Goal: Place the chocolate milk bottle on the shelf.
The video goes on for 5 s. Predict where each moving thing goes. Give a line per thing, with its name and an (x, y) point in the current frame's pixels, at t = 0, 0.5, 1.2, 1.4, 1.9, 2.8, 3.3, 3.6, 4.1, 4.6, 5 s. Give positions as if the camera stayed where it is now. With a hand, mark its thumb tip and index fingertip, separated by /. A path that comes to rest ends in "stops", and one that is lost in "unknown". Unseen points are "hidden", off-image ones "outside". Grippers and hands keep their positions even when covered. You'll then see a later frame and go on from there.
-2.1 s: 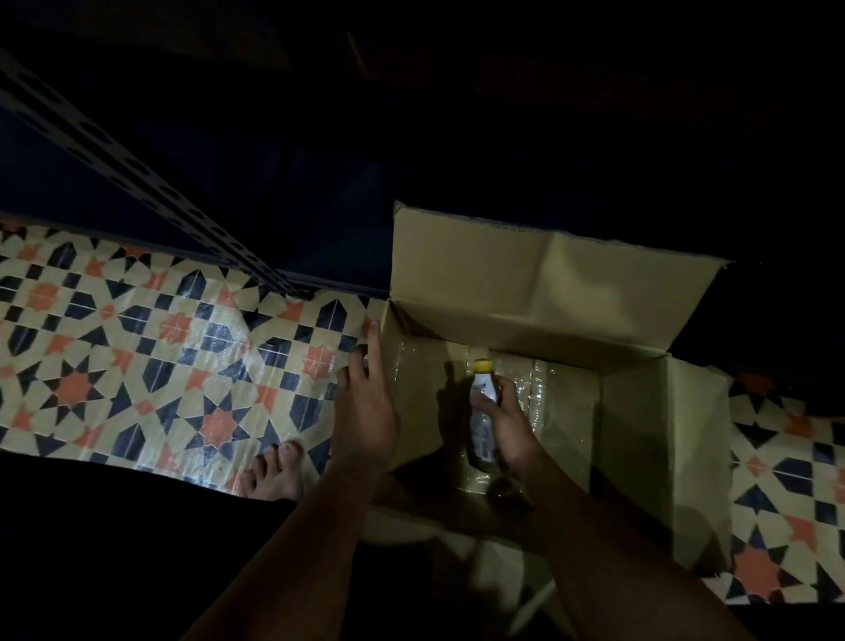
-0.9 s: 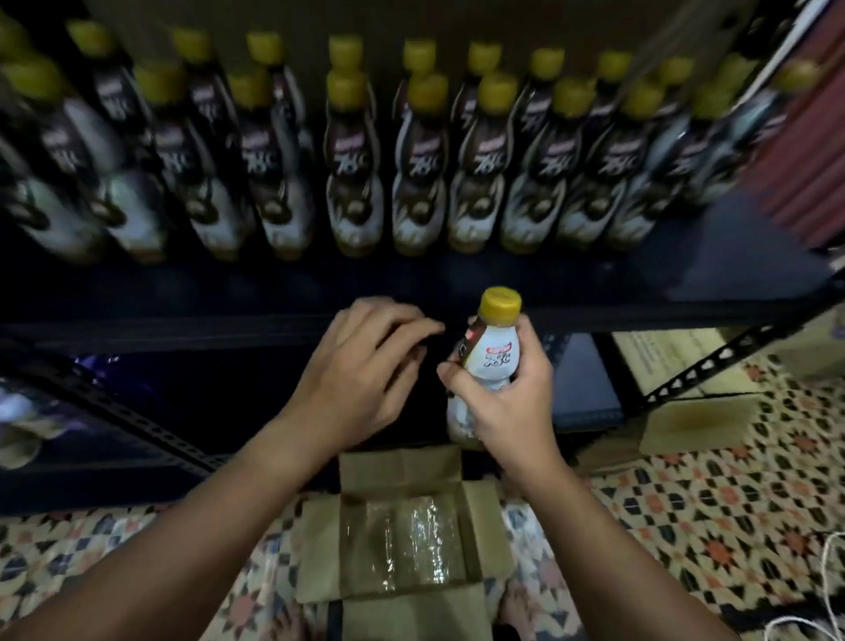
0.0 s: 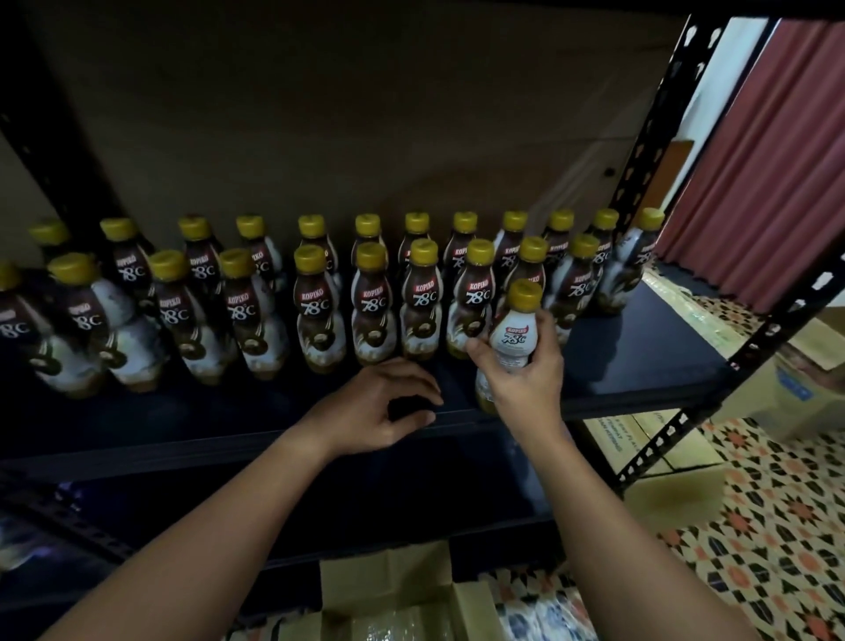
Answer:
yellow-capped chocolate milk bottle: (510, 345) (503, 342) (497, 337) (497, 336) (524, 338) (630, 309) (615, 292) stops
left hand: (434, 413)/(442, 399) (434, 413)/(441, 400) (435, 412)/(441, 399) (435, 412)/(442, 399) (471, 409)/(489, 392) (551, 398)/(566, 379) (552, 399)/(563, 376) (551, 399)/(561, 377) (550, 399)/(557, 378) (550, 400)/(558, 377) (537, 402)/(543, 382)
right hand: (469, 344)/(503, 320) (483, 383)/(503, 335) (466, 376)/(509, 332) (461, 380)/(511, 328) (491, 378)/(532, 337) (586, 346)/(627, 315) (576, 337)/(608, 304) (582, 335)/(609, 301) (582, 337)/(603, 303) (580, 337)/(606, 302) (597, 358)/(640, 320)

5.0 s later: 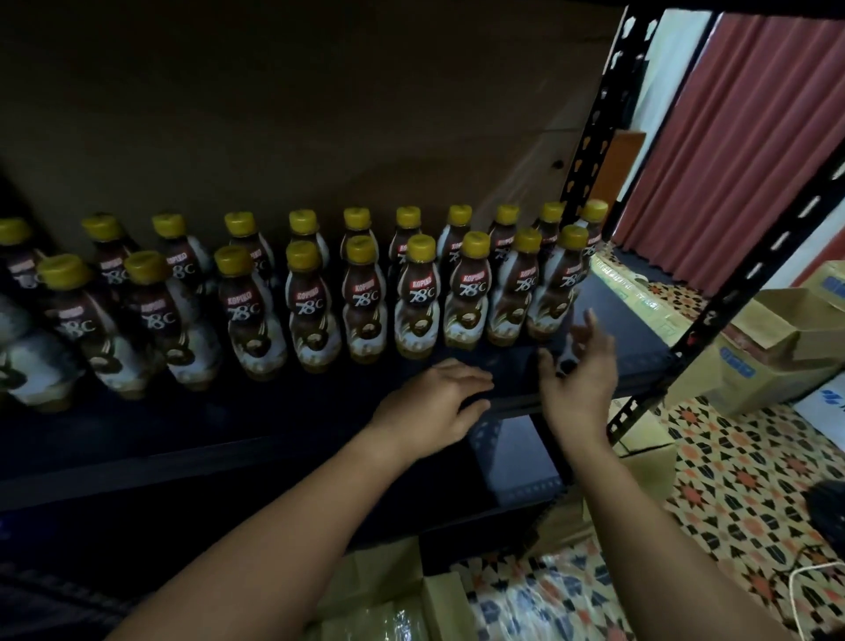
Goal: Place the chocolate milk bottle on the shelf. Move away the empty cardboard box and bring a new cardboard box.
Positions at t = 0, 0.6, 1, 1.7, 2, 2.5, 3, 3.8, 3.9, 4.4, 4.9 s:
empty cardboard box printed 'Product of Malaysia': (376, 611) (376, 611) outside outside outside outside outside outside outside outside outside
left hand: (485, 400)/(492, 379) (309, 627)/(312, 600) outside outside outside (324, 633)/(325, 556) outside/(327, 615) outside outside outside outside
right hand: (545, 352)/(585, 312) (408, 579)/(408, 563) outside/(443, 601) (427, 632)/(448, 595) outside outside/(395, 636) outside/(427, 612) outside/(410, 619) outside/(411, 620) (413, 628)/(417, 615) (410, 611)/(430, 584)

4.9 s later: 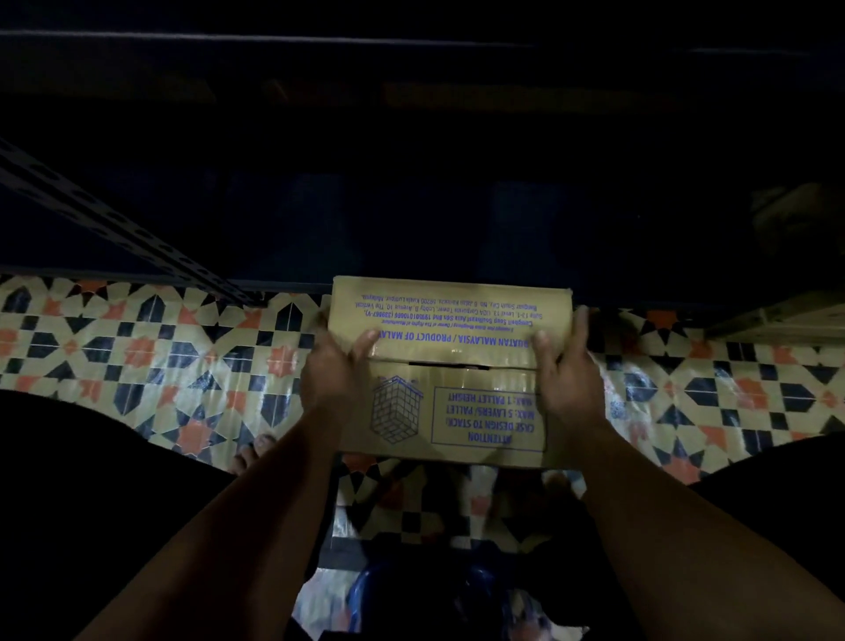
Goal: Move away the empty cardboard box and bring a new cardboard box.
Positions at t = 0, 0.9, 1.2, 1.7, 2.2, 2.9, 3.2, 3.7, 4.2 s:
empty cardboard box printed 'Product of Malaysia': (449, 369) (494, 355) hidden hidden hidden hidden hidden hidden hidden
left hand: (373, 331)/(335, 325) (156, 124)/(117, 258) unknown
right hand: (544, 332)/(587, 306) outside unknown

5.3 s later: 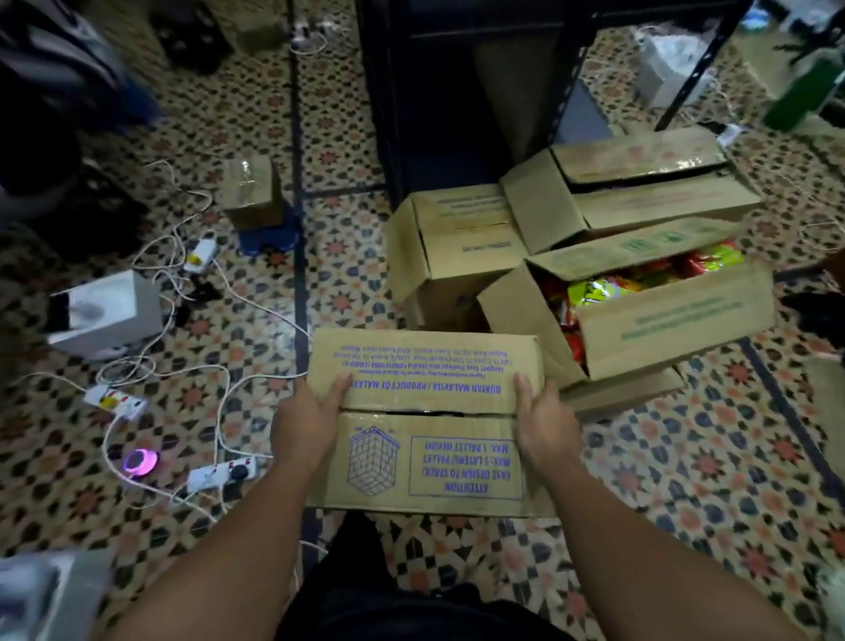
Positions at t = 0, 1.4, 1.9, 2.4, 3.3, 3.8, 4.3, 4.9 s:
empty cardboard box printed 'Product of Malaysia': (425, 415) (379, 379) (394, 378) (430, 374) (432, 356) stops
left hand: (344, 370)/(314, 388) (353, 384)/(333, 368) (374, 413)/(369, 370) (417, 405)/(411, 363) (404, 400)/(399, 362) (390, 342)/(389, 344) (438, 237)/(414, 205) (423, 250)/(400, 205)
right hand: (524, 373)/(535, 396) (398, 395)/(413, 361) (397, 408)/(391, 380) (442, 399)/(431, 372) (425, 387)/(426, 360) (417, 310)/(428, 304) (480, 219)/(495, 192) (457, 234)/(474, 209)

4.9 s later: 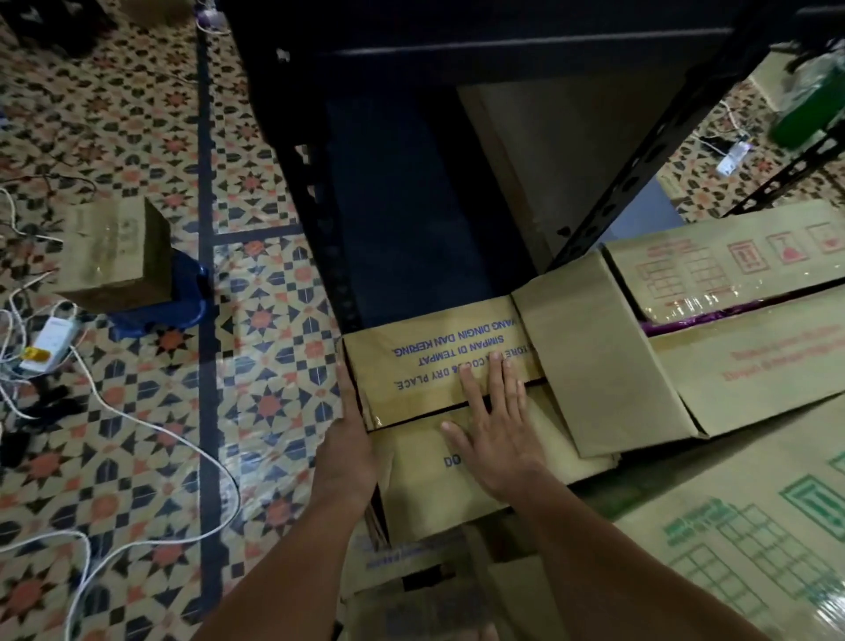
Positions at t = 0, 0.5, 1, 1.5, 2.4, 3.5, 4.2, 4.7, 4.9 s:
cardboard box of cans printed 'Do Not Freeze': (456, 410) (381, 461) (393, 453) (337, 513) outside (50, 156) (224, 84) (279, 68) (274, 52)
left hand: (383, 435)/(333, 367) (266, 502)/(216, 426) (271, 494)/(230, 416) (218, 587)/(134, 520) outside outside outside outside outside
right hand: (446, 416)/(474, 360) (398, 444)/(416, 390) (494, 422)/(495, 372) (444, 457)/(436, 413) outside (166, 126)/(168, 95) (281, 102)/(334, 85) (307, 98)/(328, 116) (293, 68)/(293, 70)

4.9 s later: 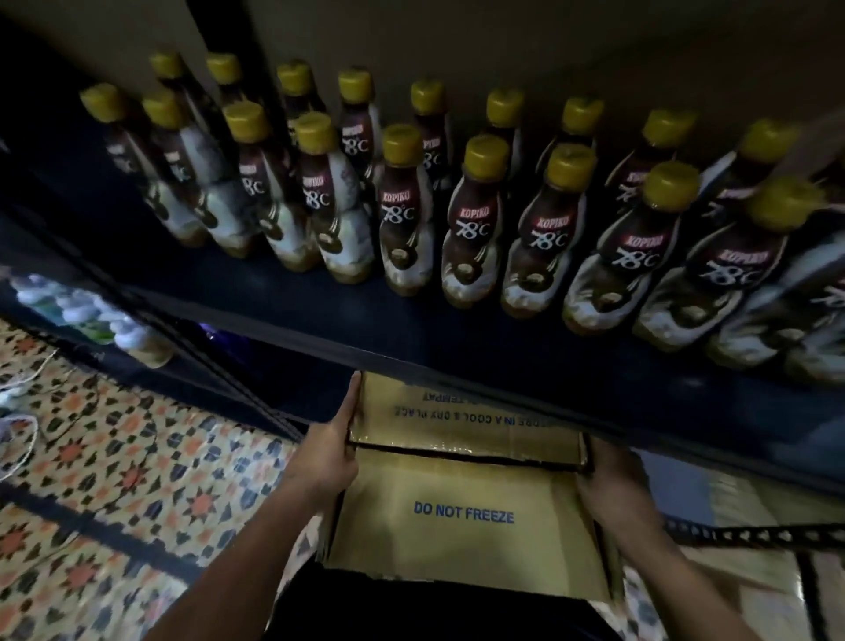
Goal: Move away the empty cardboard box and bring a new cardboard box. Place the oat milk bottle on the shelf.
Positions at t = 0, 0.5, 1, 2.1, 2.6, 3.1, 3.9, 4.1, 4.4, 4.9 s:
cardboard box of cans printed 'Do Not Freeze': (469, 463) (399, 498) (404, 562) (420, 540) (419, 542) (419, 544) (415, 549) stops
left hand: (355, 447)/(353, 366) (303, 462)/(308, 379) (307, 534)/(304, 445) (371, 524)/(372, 479) (365, 522)/(378, 489) (391, 528)/(411, 506) (391, 513)/(412, 500) (401, 482)/(420, 460) (413, 493)/(423, 463) (408, 503)/(420, 472)
right hand: (583, 468)/(581, 468) (520, 548)/(536, 500) (530, 613)/(540, 561) (481, 561)/(488, 540) (477, 559)/(492, 543) (419, 562)/(423, 545) (424, 543)/(426, 534) (407, 570)/(413, 534) (392, 636)/(396, 552) (394, 630)/(402, 553)

